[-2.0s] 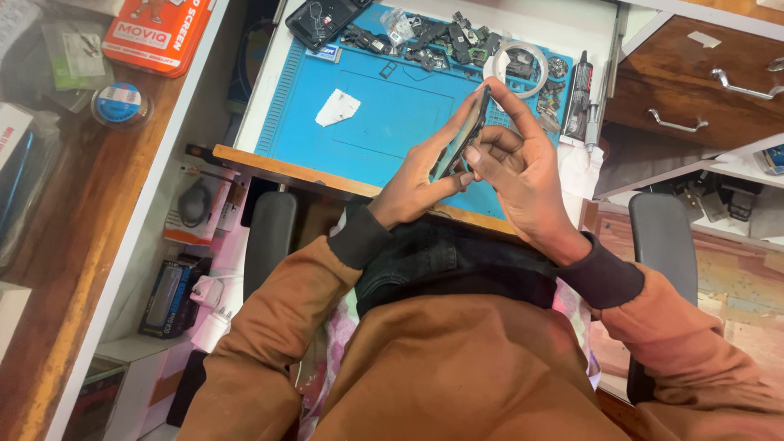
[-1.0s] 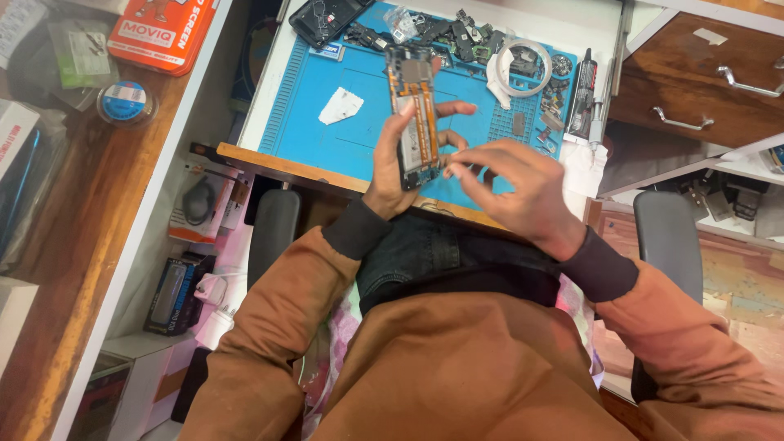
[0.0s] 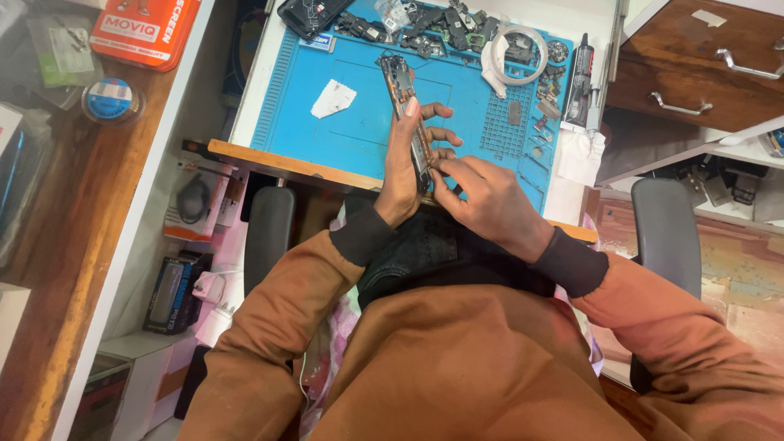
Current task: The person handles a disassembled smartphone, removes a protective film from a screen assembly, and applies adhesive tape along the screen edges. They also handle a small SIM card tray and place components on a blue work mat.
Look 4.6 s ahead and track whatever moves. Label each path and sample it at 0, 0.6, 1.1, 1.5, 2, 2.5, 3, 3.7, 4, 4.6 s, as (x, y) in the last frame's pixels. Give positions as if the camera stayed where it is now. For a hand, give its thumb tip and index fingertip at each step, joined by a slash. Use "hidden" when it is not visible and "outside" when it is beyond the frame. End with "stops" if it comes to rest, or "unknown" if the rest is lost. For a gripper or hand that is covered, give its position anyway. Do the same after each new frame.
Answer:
left hand: (409, 105)/(424, 87) (414, 106)/(420, 81) (408, 105)/(413, 73) (413, 102)/(414, 71) (412, 102)/(418, 74) (411, 100)/(414, 73) (408, 101)/(408, 75) (407, 100)/(406, 77) (411, 101)/(409, 72) (435, 122)/(425, 77)
right hand: (436, 179)/(439, 166) (441, 181)/(439, 179) (438, 178)/(441, 166) (430, 177)/(429, 153) (438, 176)/(437, 155) (440, 162)/(441, 163) (439, 176)/(425, 161) (433, 189)/(430, 167) (428, 192)/(436, 140) (434, 191)/(431, 154)

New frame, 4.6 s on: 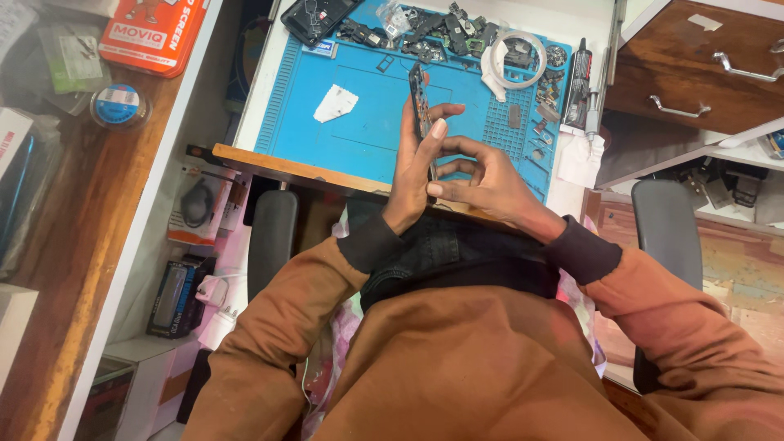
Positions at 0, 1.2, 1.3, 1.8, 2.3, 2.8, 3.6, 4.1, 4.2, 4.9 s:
disassembled smartphone body with battery and orange flex cables: (424, 129) (437, 133) (439, 131) (445, 127) (447, 126) (452, 123) (497, 81) (427, 111) (420, 110) (362, 107)
phone screen panel with gold backing: hidden hidden hidden (432, 110) (432, 112) (425, 124) (375, 108) (290, 84) (280, 83) (269, 81)
left hand: (435, 124)/(424, 80) (435, 118)/(442, 76) (434, 116)/(439, 73) (441, 115)/(438, 68) (443, 117)/(428, 58) (432, 112)/(416, 53) (339, 75)/(386, 65) (243, 59)/(287, 26) (230, 59)/(273, 27) (219, 60)/(264, 23)
right hand: (434, 193)/(431, 156) (441, 186)/(439, 140) (443, 185)/(439, 140) (447, 179)/(446, 133) (447, 178)/(445, 135) (450, 178)/(443, 138) (488, 131)/(501, 106) (431, 152)/(448, 134) (423, 150)/(448, 137) (361, 153)/(394, 127)

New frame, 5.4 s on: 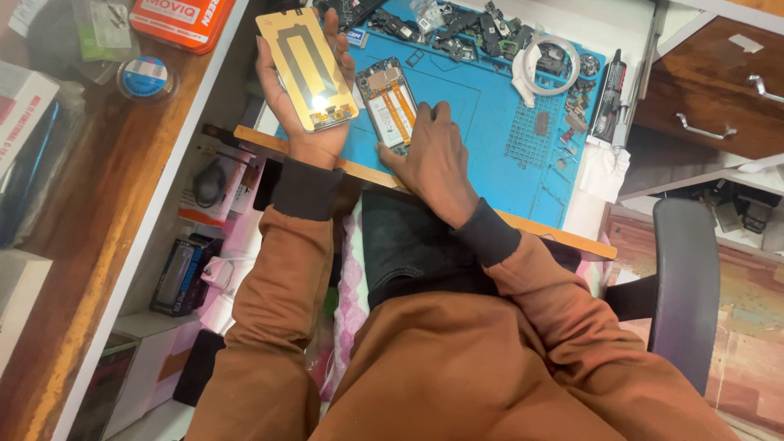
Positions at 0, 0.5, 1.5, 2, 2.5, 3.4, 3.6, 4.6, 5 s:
disassembled smartphone body with battery and orange flex cables: (390, 107) (389, 113) (383, 114) (386, 108) (384, 112) (380, 87) stops
phone screen panel with gold backing: (307, 70) (312, 70) (322, 71) (318, 71) (319, 71) (368, 80) (388, 90) (420, 126) (418, 130)
left hand: (259, 40)/(308, 9) (265, 39)/(314, 12) (277, 42)/(330, 16) (273, 41)/(323, 13) (274, 41)/(323, 17) (317, 43)/(399, 21) (345, 47)/(425, 35) (404, 69)/(463, 95) (404, 68)/(479, 71)
right hand: (381, 150)/(422, 122) (400, 125)/(401, 120) (388, 143)/(393, 125) (395, 146)/(404, 120) (394, 141)/(401, 121) (410, 127)/(415, 107) (465, 90)/(453, 79) (428, 174)/(412, 112) (488, 106)/(506, 103)

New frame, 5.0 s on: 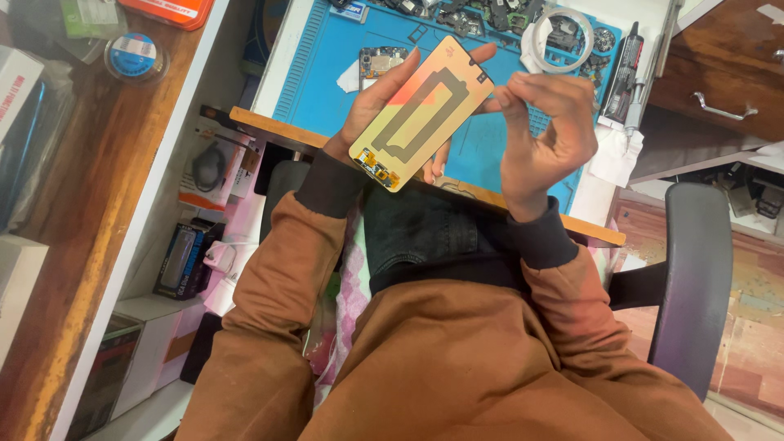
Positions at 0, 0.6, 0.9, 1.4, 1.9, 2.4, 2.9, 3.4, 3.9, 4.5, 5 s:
left hand: (405, 47)/(485, 51) (401, 54)/(476, 60) (401, 56)/(475, 70) (413, 58)/(491, 70) (405, 63)/(476, 70) (414, 59)/(482, 89) (413, 55)/(485, 56) (409, 37)/(489, 33) (407, 53)/(480, 62) (407, 50)/(482, 49) (401, 47)/(478, 39)
right hand: (494, 88)/(513, 86) (433, 171)/(407, 102) (455, 153)/(435, 77) (522, 89)/(527, 74) (448, 143)/(460, 135) (474, 122)/(496, 78) (463, 126)/(471, 123) (450, 166)/(460, 117) (477, 148)/(497, 83) (525, 87)/(531, 81) (497, 103)/(485, 100)

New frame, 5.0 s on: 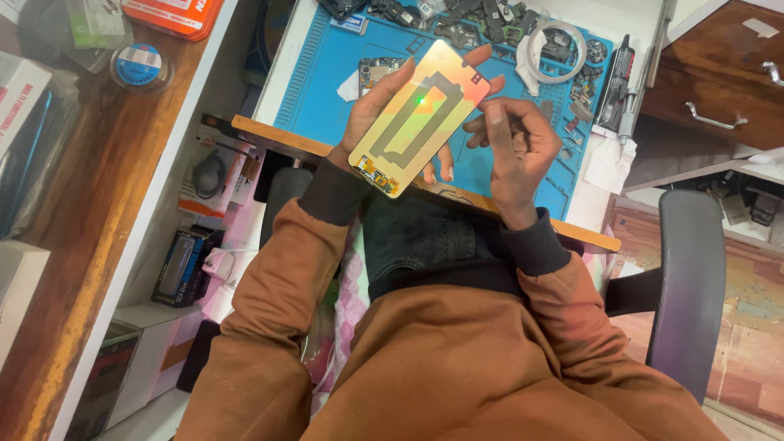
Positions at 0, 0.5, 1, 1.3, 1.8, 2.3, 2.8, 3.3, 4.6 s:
phone screen panel with gold backing: (419, 119) (422, 120) (426, 119) (425, 119) (431, 129) (449, 143) (449, 147) (448, 145) (469, 131)
left hand: (403, 56)/(478, 48) (407, 61)/(481, 51) (418, 67)/(478, 51) (412, 68)/(477, 50) (412, 64)/(493, 50) (425, 97)/(501, 59) (435, 106)/(502, 83) (433, 101)/(501, 80) (440, 94)/(499, 105)
right hand: (497, 111)/(485, 108) (487, 116)/(491, 108) (481, 111)/(487, 107) (483, 111)/(489, 106) (502, 114)/(497, 94) (502, 118)/(502, 119) (512, 113)/(508, 117) (515, 113)/(510, 120) (522, 109)/(521, 92)

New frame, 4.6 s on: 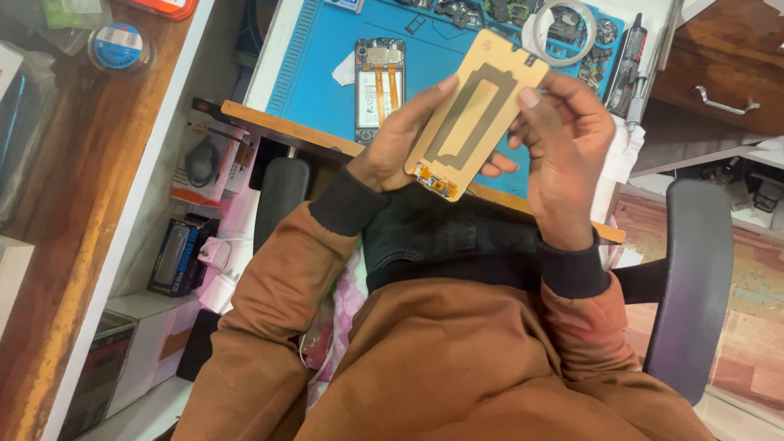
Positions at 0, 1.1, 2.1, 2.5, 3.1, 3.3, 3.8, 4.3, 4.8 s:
phone screen panel with gold backing: (475, 115) (443, 139) (345, 65) (388, 76) (389, 70) stops
small blue and white Laser blade packet: (344, 5) (344, 5) outside (425, 62) (416, 61) (420, 68) (424, 77) (422, 72) (430, 84)
left hand: (445, 76)/(507, 88) (453, 125)/(483, 105) (358, 25)/outside (431, 80)/(426, 37) (430, 85)/(419, 47) (438, 93)/(427, 55) (438, 106)/(431, 65) (429, 98)/(429, 55) (436, 101)/(435, 67)
right hand: (532, 92)/(531, 74) (366, 14)/outside (418, 1)/outside (449, 74)/(447, 47) (450, 82)/(447, 66) (450, 83)/(440, 71) (453, 96)/(438, 91) (451, 95)/(450, 74) (450, 99)/(446, 95)

